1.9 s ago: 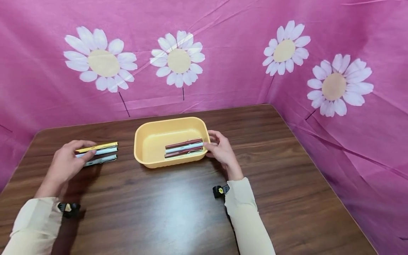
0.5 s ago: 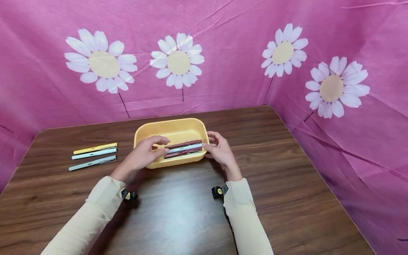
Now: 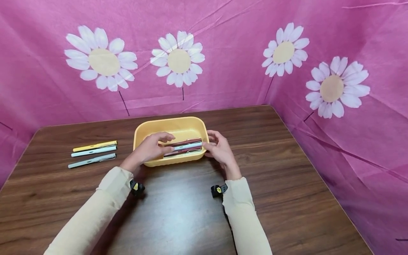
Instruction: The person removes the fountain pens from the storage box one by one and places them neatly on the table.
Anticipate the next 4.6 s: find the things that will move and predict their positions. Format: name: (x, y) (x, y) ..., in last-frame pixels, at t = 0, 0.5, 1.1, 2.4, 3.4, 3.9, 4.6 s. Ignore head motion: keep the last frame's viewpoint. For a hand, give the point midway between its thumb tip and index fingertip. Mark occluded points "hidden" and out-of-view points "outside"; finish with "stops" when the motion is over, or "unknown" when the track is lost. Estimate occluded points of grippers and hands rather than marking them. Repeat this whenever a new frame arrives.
dark red fountain pen: (184, 143) (184, 143) (184, 143) (184, 138) (170, 132) (152, 129) (118, 129)
left hand: (177, 144) (179, 140) (179, 146) (178, 139) (161, 129) (141, 127) (104, 128)

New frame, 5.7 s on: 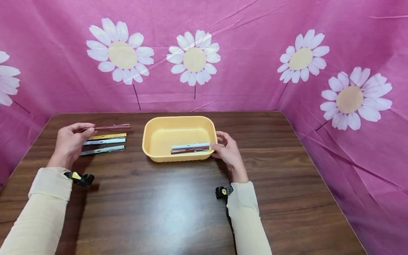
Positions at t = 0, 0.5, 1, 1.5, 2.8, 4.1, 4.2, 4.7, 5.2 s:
left hand: (95, 127) (97, 127) (95, 130) (92, 133) (91, 126) (175, 136) (177, 138) (187, 149) (185, 154)

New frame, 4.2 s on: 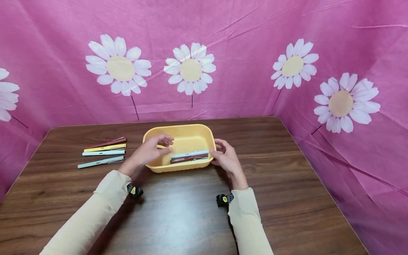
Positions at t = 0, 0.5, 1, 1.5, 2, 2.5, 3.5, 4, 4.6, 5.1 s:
light blue fountain pen: (190, 154) (191, 154) (192, 154) (190, 153) (185, 144) (175, 138) (145, 131) (131, 134) (114, 140) (105, 149)
left hand: (176, 146) (186, 156) (184, 162) (184, 155) (177, 145) (166, 135) (132, 131) (116, 132) (99, 139) (89, 150)

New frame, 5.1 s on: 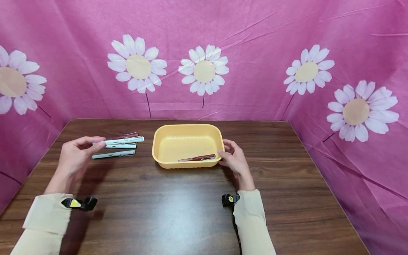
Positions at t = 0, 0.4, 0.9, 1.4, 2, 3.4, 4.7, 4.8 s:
light blue fountain pen: (120, 142) (118, 150) (118, 155) stops
left hand: (106, 142) (102, 151) (103, 157) (103, 158) (104, 157) (102, 155) (110, 146) (113, 145)

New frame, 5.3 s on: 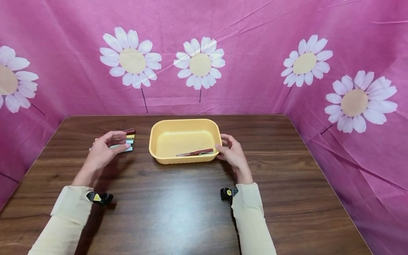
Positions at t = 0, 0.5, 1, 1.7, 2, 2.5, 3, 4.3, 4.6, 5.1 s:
dark red fountain pen: (194, 153) (194, 153) (194, 153) (194, 153) (194, 153) (196, 152) (194, 152) (193, 141) (189, 139) (175, 138)
left hand: (130, 140) (152, 137) (163, 134) (180, 138) (187, 144) (192, 150) (188, 153) (187, 143) (183, 141) (169, 140)

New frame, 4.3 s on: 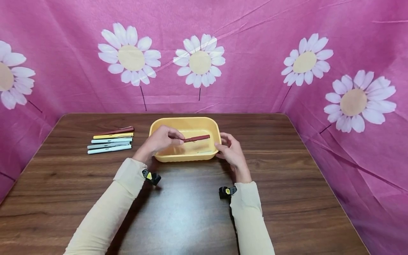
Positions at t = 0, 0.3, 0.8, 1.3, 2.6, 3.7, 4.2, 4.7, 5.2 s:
dark red fountain pen: (192, 140) (188, 137) (175, 136) (155, 131) (116, 123) stops
left hand: (187, 142) (183, 140) (168, 139) (147, 135) (108, 126) (110, 129) (110, 128) (110, 128) (107, 122)

